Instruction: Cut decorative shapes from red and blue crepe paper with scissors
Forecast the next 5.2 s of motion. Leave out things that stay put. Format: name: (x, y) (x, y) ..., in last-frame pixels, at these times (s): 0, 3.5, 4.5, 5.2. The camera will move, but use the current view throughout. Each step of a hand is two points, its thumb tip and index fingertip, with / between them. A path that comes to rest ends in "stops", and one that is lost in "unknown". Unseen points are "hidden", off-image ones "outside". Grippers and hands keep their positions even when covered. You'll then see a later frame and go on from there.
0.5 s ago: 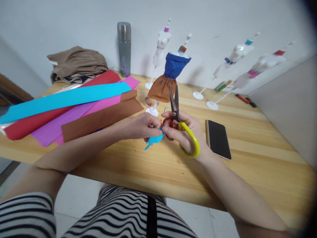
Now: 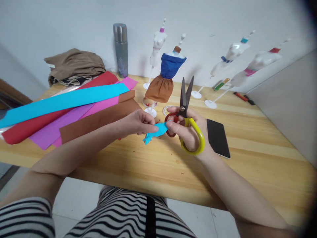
red and yellow handled scissors: (184, 118) hidden (170, 126) (165, 132)
small light blue crepe paper cutout: (158, 130) (153, 116) (154, 122) (150, 116)
left hand: (160, 132)/(150, 135) (155, 113)/(152, 115) (161, 119)/(156, 124) unknown

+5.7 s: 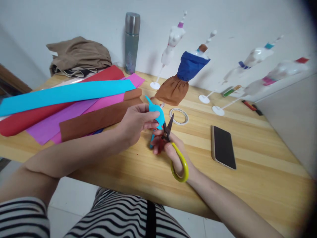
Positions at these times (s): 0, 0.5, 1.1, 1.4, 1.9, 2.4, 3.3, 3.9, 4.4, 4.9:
left hand: (161, 113)/(160, 116) (160, 114)/(158, 116) (160, 116)/(160, 117) (160, 114)/(159, 116) (158, 115)/(158, 116) (158, 115)/(156, 115) (157, 115)/(156, 114) (159, 118)/(158, 118) stops
right hand: (164, 143)/(154, 135) (161, 143)/(154, 136) (158, 142)/(154, 137) (157, 142)/(154, 137) (156, 141)/(154, 138) (156, 139)/(153, 138) (158, 140)/(154, 141) stops

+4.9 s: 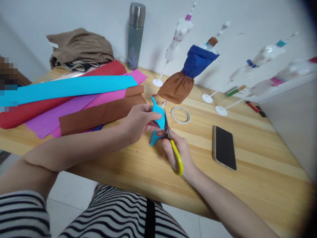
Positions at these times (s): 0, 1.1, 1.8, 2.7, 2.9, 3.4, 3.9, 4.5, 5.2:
red and yellow handled scissors: (169, 139) hidden (176, 138) (188, 133) (194, 130) (195, 129) (203, 124) (215, 116) (190, 125)
small light blue crepe paper cutout: (159, 114) (159, 116) (162, 122) (170, 131) (170, 128) (171, 124) (179, 107) (187, 97) (179, 97)
left hand: (161, 117)/(162, 118) (163, 118)/(163, 118) (168, 126)/(165, 126) (164, 140)/(165, 140) (161, 124)/(167, 122) (182, 127)/(173, 129) (193, 113)/(182, 115) (206, 98)/(186, 104) (182, 96)/(180, 103)

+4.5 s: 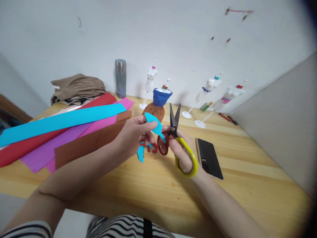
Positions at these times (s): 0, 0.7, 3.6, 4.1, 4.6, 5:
red and yellow handled scissors: (174, 137) (162, 144) hidden (174, 139) (175, 139) (181, 133)
left hand: (165, 125)/(156, 129) (155, 123)/(152, 128) (159, 132)/(157, 135) (160, 132)/(158, 135) (156, 130)/(157, 132) (157, 126)/(155, 128)
right hand: (168, 138)/(159, 130) (159, 148)/(146, 137) unknown

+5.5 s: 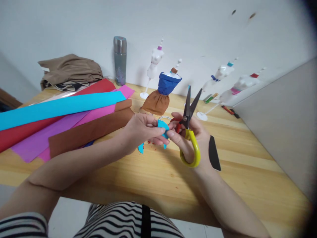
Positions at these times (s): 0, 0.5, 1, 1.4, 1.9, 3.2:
left hand: (167, 131)/(167, 134) (169, 138)/(164, 137) (165, 141)/(159, 143) (167, 138)/(161, 142) stops

